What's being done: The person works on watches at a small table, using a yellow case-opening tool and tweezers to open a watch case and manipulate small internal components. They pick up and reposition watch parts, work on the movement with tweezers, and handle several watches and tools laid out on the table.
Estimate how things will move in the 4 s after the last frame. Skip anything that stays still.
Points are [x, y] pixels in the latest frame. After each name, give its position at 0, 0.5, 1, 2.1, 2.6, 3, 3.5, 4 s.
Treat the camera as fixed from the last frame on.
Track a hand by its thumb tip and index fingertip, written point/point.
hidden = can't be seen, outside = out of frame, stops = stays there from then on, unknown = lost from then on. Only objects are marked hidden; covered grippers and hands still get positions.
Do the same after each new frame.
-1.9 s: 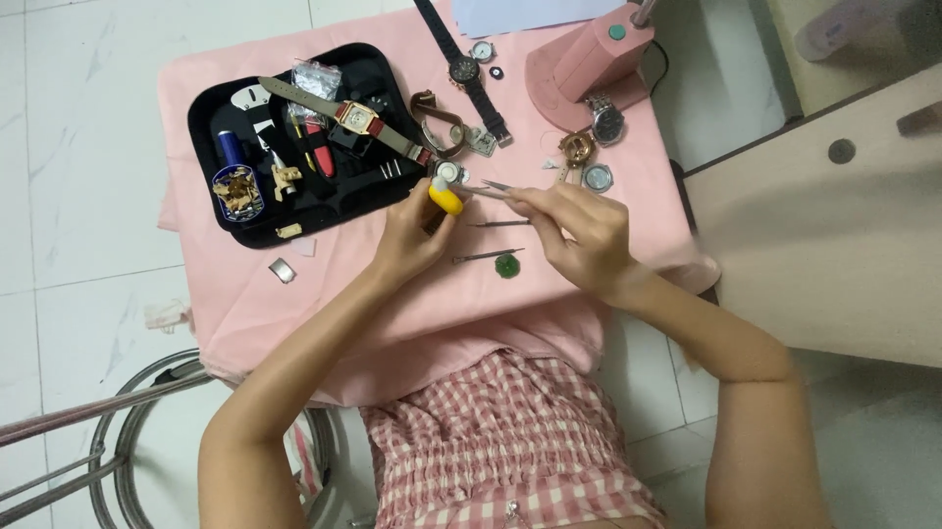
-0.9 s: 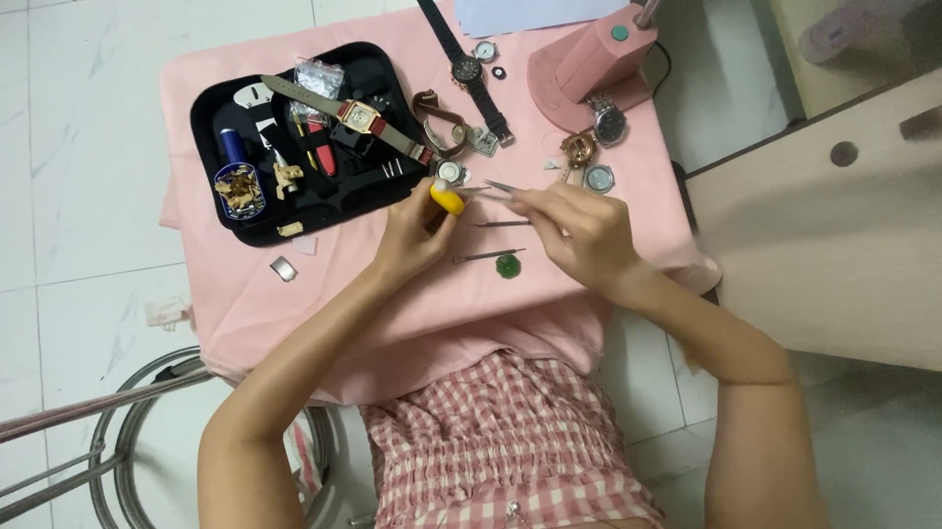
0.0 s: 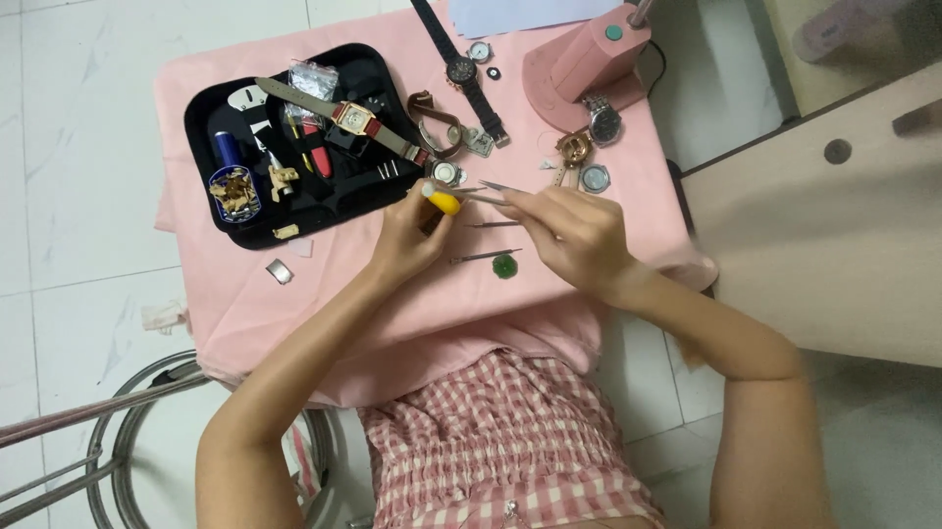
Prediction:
right hand: [517, 204]/[511, 198] [515, 201]/[510, 197] [515, 203]/[514, 207] [512, 204]/[508, 204] [520, 196]/[512, 209] [509, 206]/[513, 219] [511, 198]/[513, 208] [511, 194]/[508, 202]

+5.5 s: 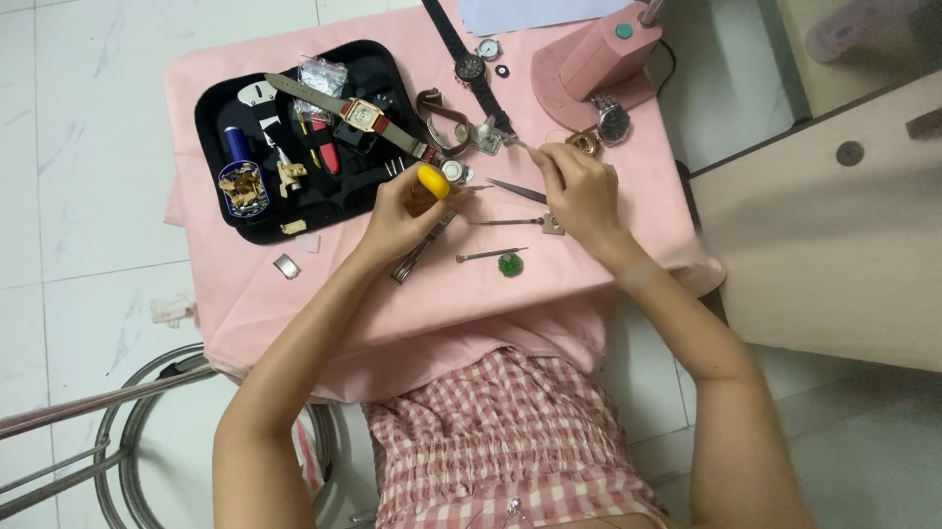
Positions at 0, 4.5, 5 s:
left hand: [463, 199]/[454, 183] [424, 197]/[417, 166] [423, 197]/[417, 163]
right hand: [535, 156]/[537, 161] [604, 458]/[602, 475] [635, 523]/[609, 511]

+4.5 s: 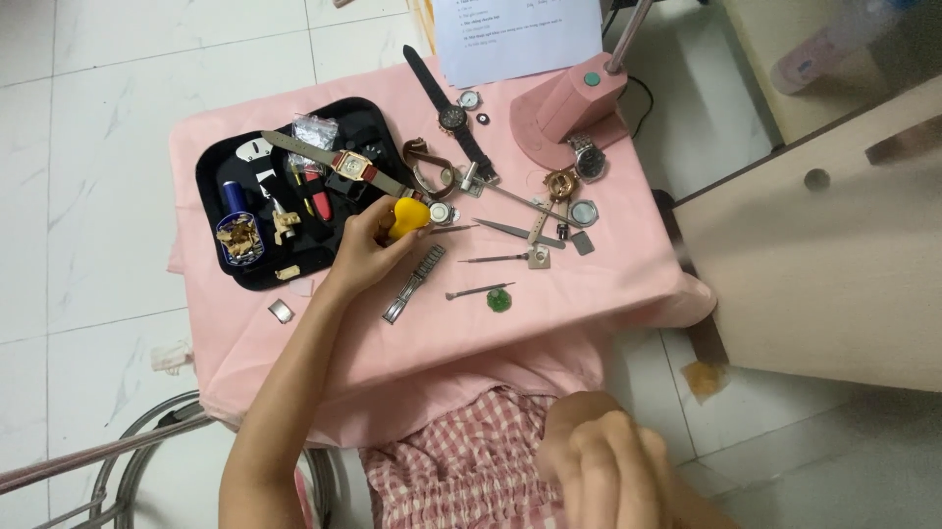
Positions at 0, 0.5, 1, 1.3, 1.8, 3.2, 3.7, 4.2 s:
right hand: [603, 478]/[603, 497] [617, 523]/[592, 512] [594, 524]/[585, 500] [599, 493]/[585, 491] [584, 500]/[584, 492] [627, 450]/[636, 431] [577, 453]/[569, 454] [584, 504]/[579, 471]

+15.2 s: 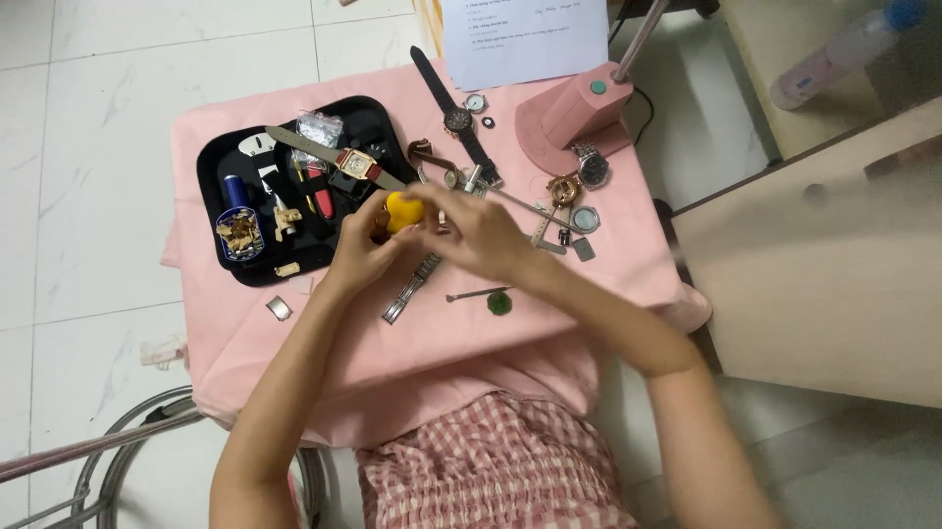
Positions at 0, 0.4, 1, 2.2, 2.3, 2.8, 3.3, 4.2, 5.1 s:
yellow watch tool: [403, 210] [424, 209] [427, 206] [451, 208] [451, 208] [444, 215] [419, 230] [422, 217] [419, 221]
left hand: [416, 227]/[409, 198] [422, 229]/[421, 197] [430, 232]/[419, 194] [409, 251]/[414, 233] [410, 250]/[415, 232] [413, 252]/[413, 232] [410, 253]/[401, 233] [424, 250]/[415, 202] outside
right hand: [410, 241]/[402, 194] [412, 223]/[401, 187] [415, 214]/[401, 192] [436, 213]/[429, 199] [436, 214]/[430, 200] [430, 224]/[423, 205] [409, 242]/[406, 220] [414, 226]/[394, 178] [405, 228]/[386, 187]

